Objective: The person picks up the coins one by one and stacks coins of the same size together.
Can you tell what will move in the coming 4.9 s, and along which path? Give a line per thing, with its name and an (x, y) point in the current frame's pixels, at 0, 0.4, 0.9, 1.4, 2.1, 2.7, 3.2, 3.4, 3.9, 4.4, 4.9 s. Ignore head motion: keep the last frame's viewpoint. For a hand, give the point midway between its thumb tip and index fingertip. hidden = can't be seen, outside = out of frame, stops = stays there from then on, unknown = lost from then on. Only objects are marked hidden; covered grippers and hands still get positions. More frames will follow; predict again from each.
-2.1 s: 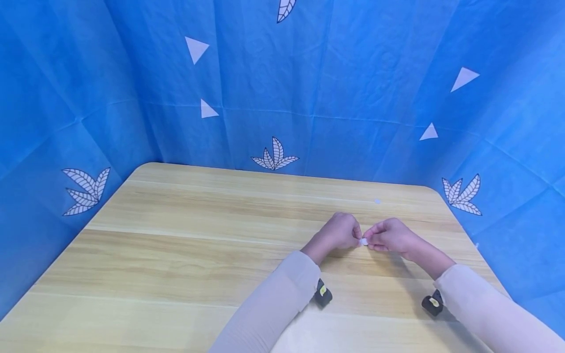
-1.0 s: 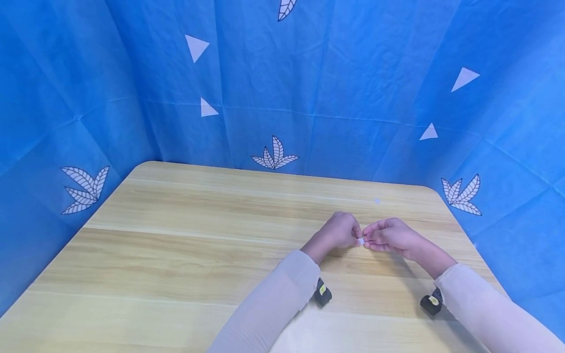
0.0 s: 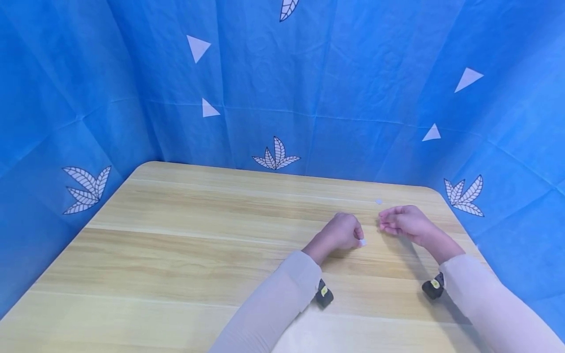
silver coin: (379, 201) (379, 201) (379, 201) (379, 201) (379, 201) (379, 201) (382, 201) (385, 201) (390, 207) (393, 215) (390, 223)
right hand: (378, 219) (383, 207) (383, 202) (379, 202) (376, 203) (377, 202) (381, 201) (383, 202) (387, 208) (390, 216) (386, 224)

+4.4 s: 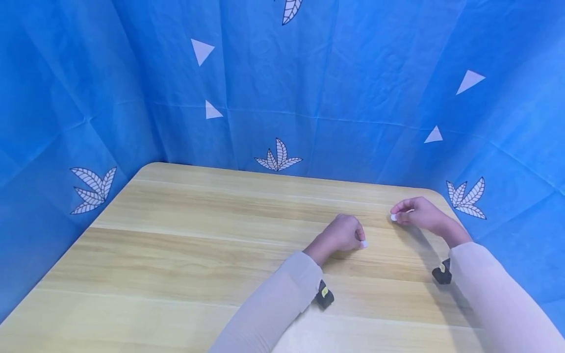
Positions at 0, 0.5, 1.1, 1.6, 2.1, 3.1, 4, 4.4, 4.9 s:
silver coin: (394, 217) (390, 225) (381, 235) (374, 242) (370, 243) (367, 243) hidden hidden hidden
right hand: (391, 217) (388, 225) (378, 234) (370, 241) (369, 244) (366, 246) (364, 243) (365, 242) (366, 248)

